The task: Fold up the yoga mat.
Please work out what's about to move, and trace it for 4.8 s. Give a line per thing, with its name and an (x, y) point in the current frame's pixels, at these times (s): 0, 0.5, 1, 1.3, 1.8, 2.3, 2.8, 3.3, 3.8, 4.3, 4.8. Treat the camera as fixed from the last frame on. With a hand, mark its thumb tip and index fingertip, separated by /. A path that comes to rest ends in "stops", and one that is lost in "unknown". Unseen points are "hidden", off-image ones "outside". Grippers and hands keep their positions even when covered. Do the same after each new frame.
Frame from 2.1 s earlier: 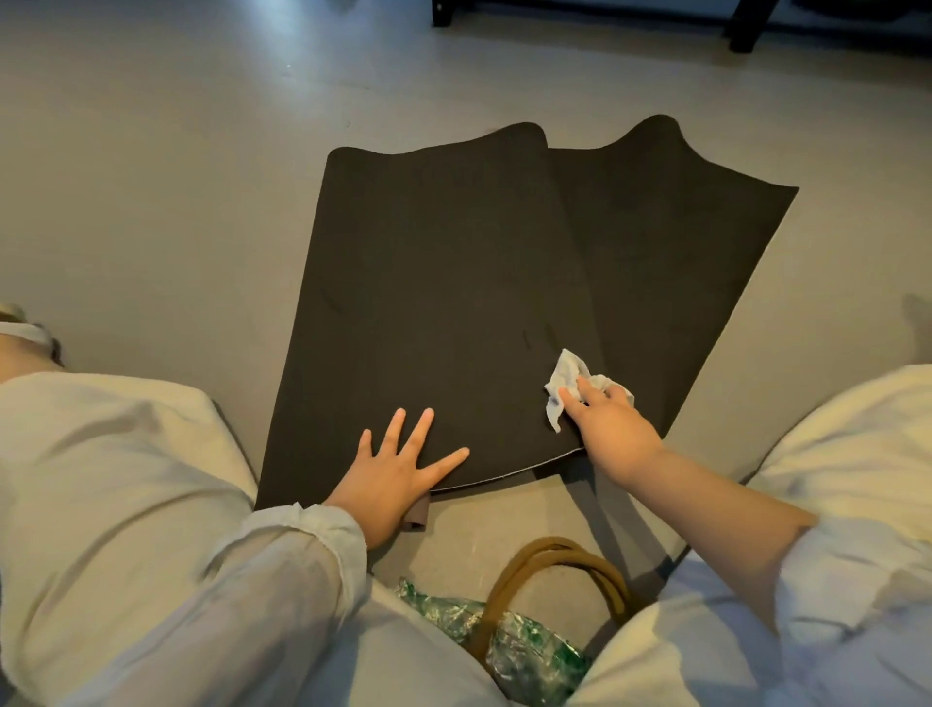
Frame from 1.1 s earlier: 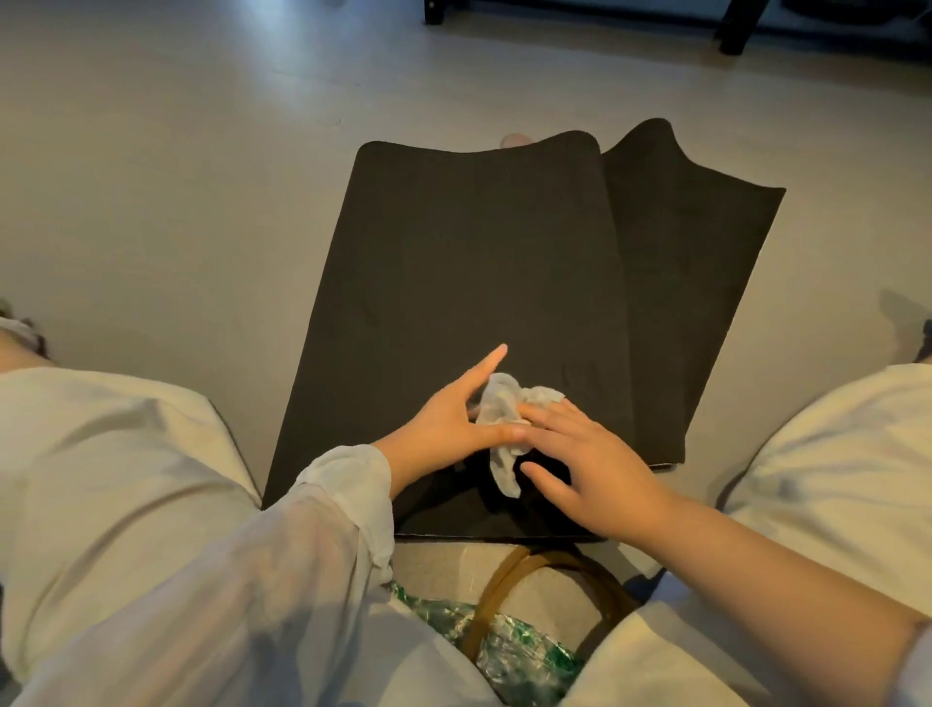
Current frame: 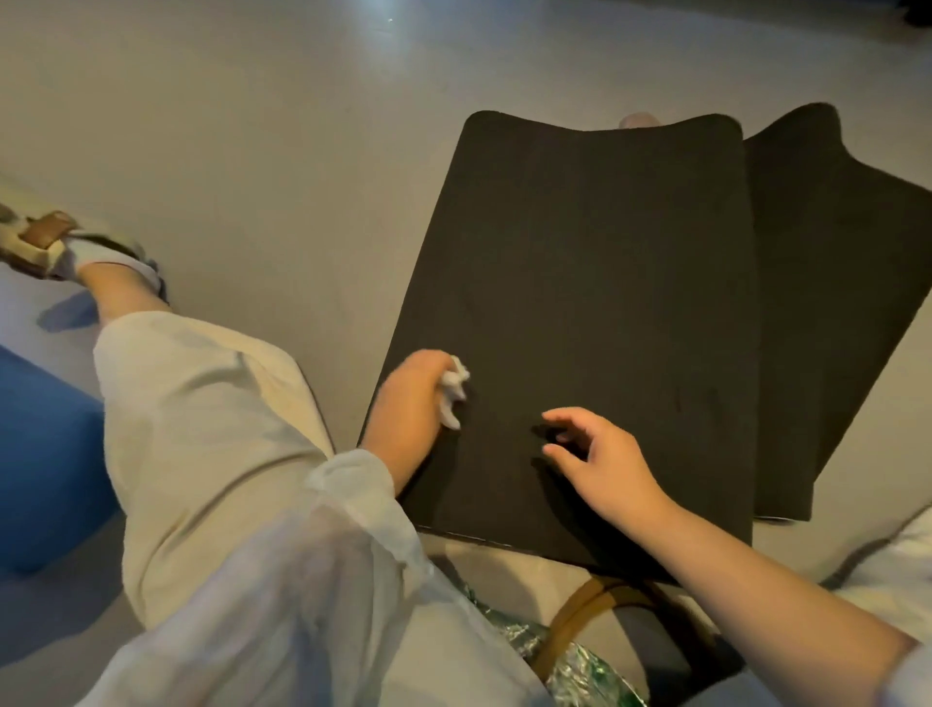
crumpled white wipe: (451, 389) (510, 469) (539, 458) (562, 366) (553, 222) (501, 252) (479, 243) (475, 286) (549, 237) (483, 360) (562, 246)
left hand: (437, 385)/(461, 367) (535, 499)/(522, 468) (535, 454)/(527, 430) (478, 382)/(462, 339) (464, 394)/(462, 369) (449, 391)/(457, 367) (451, 394)/(455, 367) (450, 391)/(457, 372) (447, 412)/(453, 374) (445, 405)/(454, 373) (445, 397)/(453, 368)
right hand: (544, 444)/(536, 416) (592, 469)/(568, 456) (538, 466)/(526, 438) (564, 358)/(553, 341) (560, 213)/(551, 205) (493, 263)/(484, 265) (458, 273)/(471, 247) (489, 299)/(463, 287) (560, 257)/(543, 238) (499, 375)/(467, 354) (584, 270)/(558, 239)

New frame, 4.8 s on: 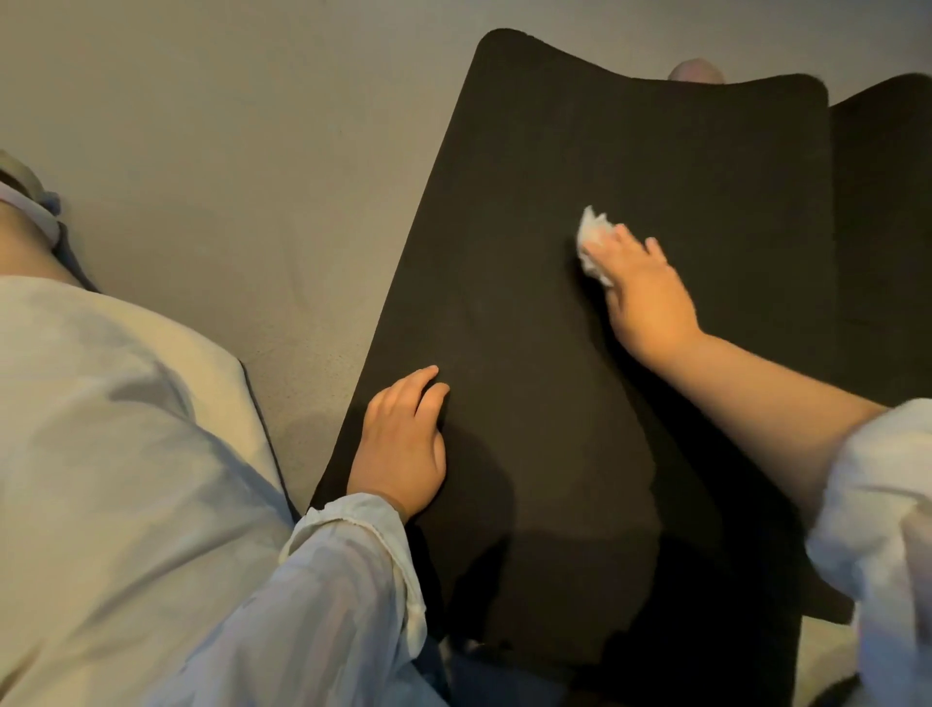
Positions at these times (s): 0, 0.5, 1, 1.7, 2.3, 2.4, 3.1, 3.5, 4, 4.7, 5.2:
crumpled white wipe: (596, 242) (494, 561) (543, 222) (428, 594) (645, 262) (617, 291) (531, 617) (639, 510) (639, 392) (657, 227) (644, 440)
left hand: (430, 425)/(442, 386) (428, 437)/(441, 393) (397, 414)/(392, 350) (435, 437)/(444, 375) (484, 477)/(504, 408) (484, 478)/(503, 410) (535, 479)/(561, 439) (628, 447)/(679, 474) (644, 374)/(648, 354) (643, 233)/(655, 199) (632, 456)/(676, 436)
right hand: (621, 279)/(591, 231) (532, 622)/(477, 582) (564, 254)/(536, 219) (464, 622)/(418, 600) (639, 296)/(622, 267) (611, 324)/(591, 287) (552, 643)/(515, 599) (656, 502)/(651, 442) (782, 386)/(773, 354) (757, 417)/(749, 379) (773, 411)/(753, 367)

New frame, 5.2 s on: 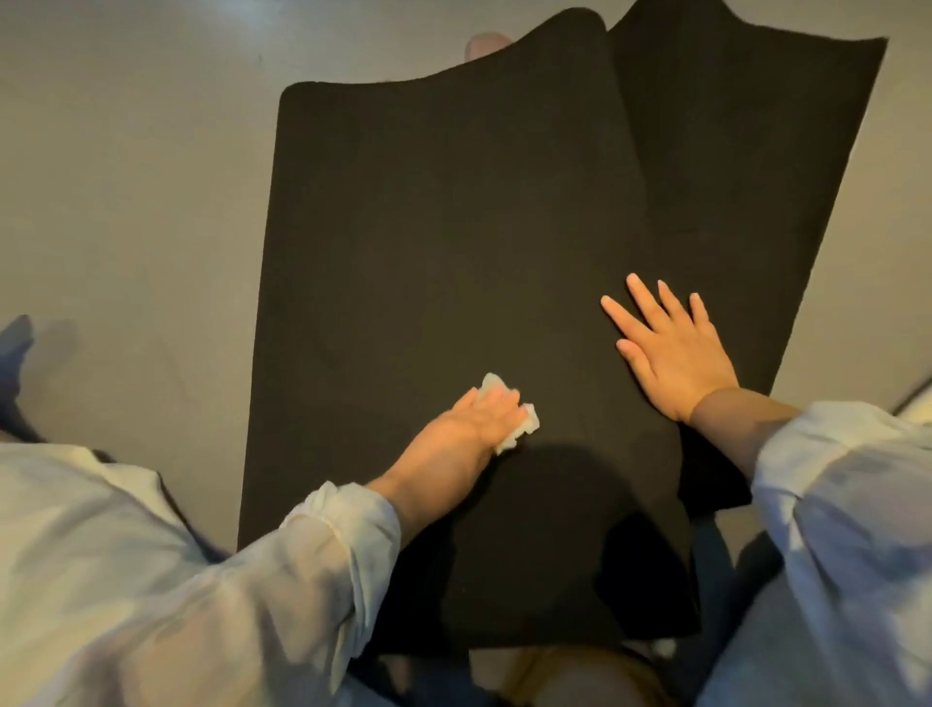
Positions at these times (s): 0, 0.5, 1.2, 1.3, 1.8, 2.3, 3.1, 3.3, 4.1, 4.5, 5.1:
crumpled white wipe: (508, 410) (523, 618) (508, 225) (508, 241) (577, 487) (536, 273) (589, 282) (601, 400) (576, 207) (613, 267) (664, 524)
left hand: (499, 429)/(539, 394) (531, 642)/(560, 595) (496, 242)/(508, 206) (507, 257)/(523, 224) (568, 516)/(597, 456) (512, 286)/(542, 267) (599, 301)/(599, 285) (598, 427)/(607, 399) (565, 222)/(568, 199) (610, 288)/(626, 253) (639, 564)/(697, 518)
right hand: (621, 336)/(607, 299) (639, 369)/(630, 324) (642, 375)/(629, 349) (642, 374)/(629, 344) (647, 379)/(629, 340) (655, 375)/(641, 341) (654, 374)/(651, 330) (654, 378)/(653, 335) (663, 381)/(651, 340) (669, 380)/(651, 337) (706, 403)/(683, 352)

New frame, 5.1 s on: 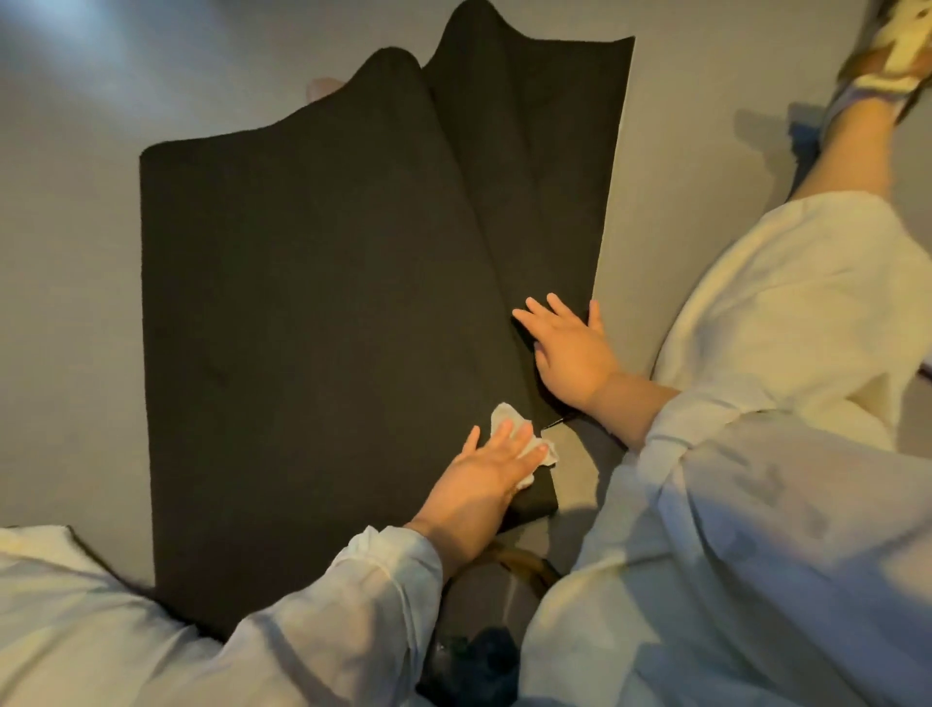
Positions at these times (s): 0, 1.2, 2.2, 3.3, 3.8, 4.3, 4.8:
black yoga mat: (379, 299) (379, 299) (387, 314) (373, 317) (361, 303) (335, 320) (325, 317)
crumpled white wipe: (521, 440) (509, 400) (478, 170) (350, 477) (270, 416) (365, 419) (386, 425)
left hand: (507, 478)/(545, 429) (461, 382)/(420, 352) (425, 390)/(415, 361) (325, 397)/(322, 374) (179, 466)/(176, 454) (109, 426)/(94, 395) (312, 507)/(297, 423)
right hand: (537, 337)/(513, 303) (493, 399)/(492, 384) (480, 186)/(479, 156) (362, 510)/(318, 466) (301, 434)/(267, 390) (380, 440)/(371, 430) (411, 486)/(352, 445)

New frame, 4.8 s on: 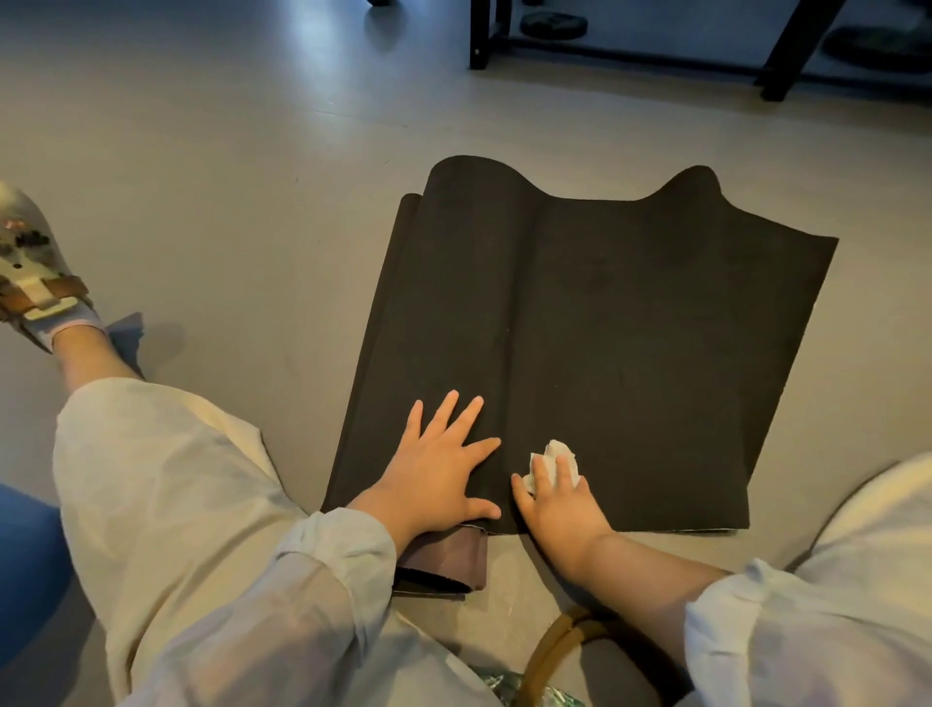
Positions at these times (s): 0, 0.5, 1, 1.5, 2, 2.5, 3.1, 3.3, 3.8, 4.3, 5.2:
black yoga mat: (575, 357) (586, 378) (585, 379) (594, 368) stops
crumpled white wipe: (553, 465) (647, 475) (631, 524) (516, 339) (426, 261) (400, 366) (394, 402) (446, 263) (430, 417) (450, 401) (462, 498)
left hand: (501, 503)/(503, 429) (529, 542)/(533, 458) (498, 467)/(488, 408) (417, 461)/(428, 400) (429, 412)/(430, 404) (384, 365)/(396, 365) (412, 403)/(402, 357) (416, 402)/(402, 357) (417, 407)/(406, 357) (419, 401)/(409, 360) (423, 426)/(414, 362)
right hand: (558, 529)/(515, 469) (633, 515)/(616, 515) (655, 553)/(629, 518) (521, 343)/(509, 333) (429, 261)/(424, 251) (396, 395)/(386, 394) (399, 417)/(387, 413) (454, 281)/(438, 254) (442, 438)/(424, 438) (479, 416)/(436, 396) (494, 536)/(449, 523)

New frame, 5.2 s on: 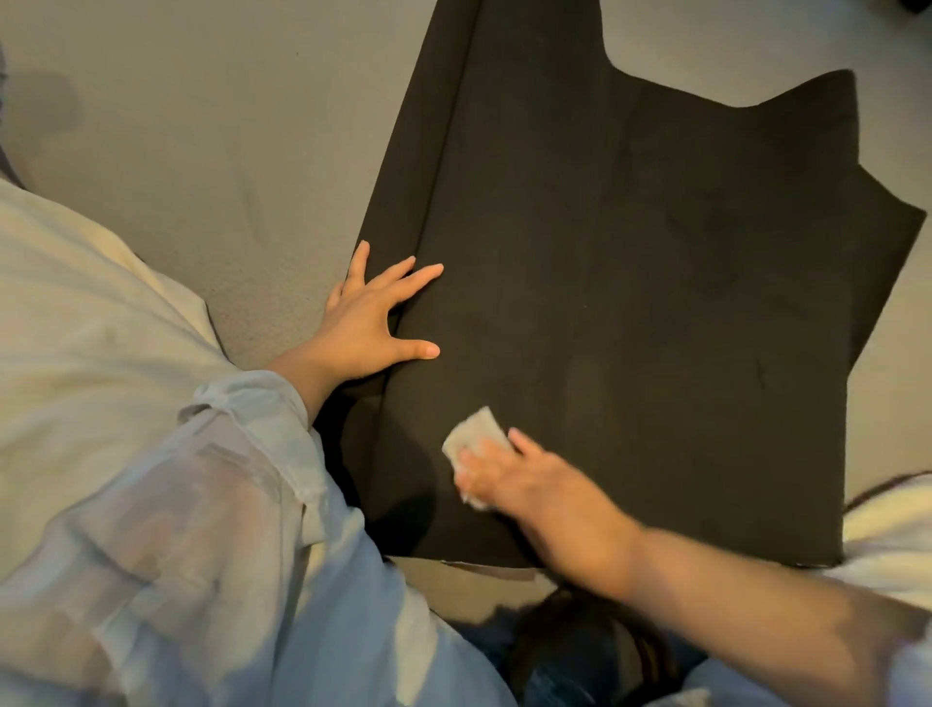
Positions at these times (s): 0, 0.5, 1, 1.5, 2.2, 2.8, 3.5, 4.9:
crumpled white wipe: (478, 450) (537, 525) (602, 424) (567, 188) (564, 277) (561, 540) (592, 174) (654, 312)
left hand: (437, 346)/(439, 257) (472, 359)/(496, 303) (625, 406)/(641, 390) (560, 198)/(577, 161) (534, 279)/(569, 263) (549, 550)/(575, 529) (584, 175)/(594, 165) (648, 299)/(659, 289)
right hand: (511, 504)/(459, 478) (547, 502)/(541, 507) (624, 406)/(629, 398) (630, 409)/(623, 392) (635, 400)/(628, 375) (631, 408)/(630, 369) (633, 409)/(626, 372) (700, 424)/(701, 387)

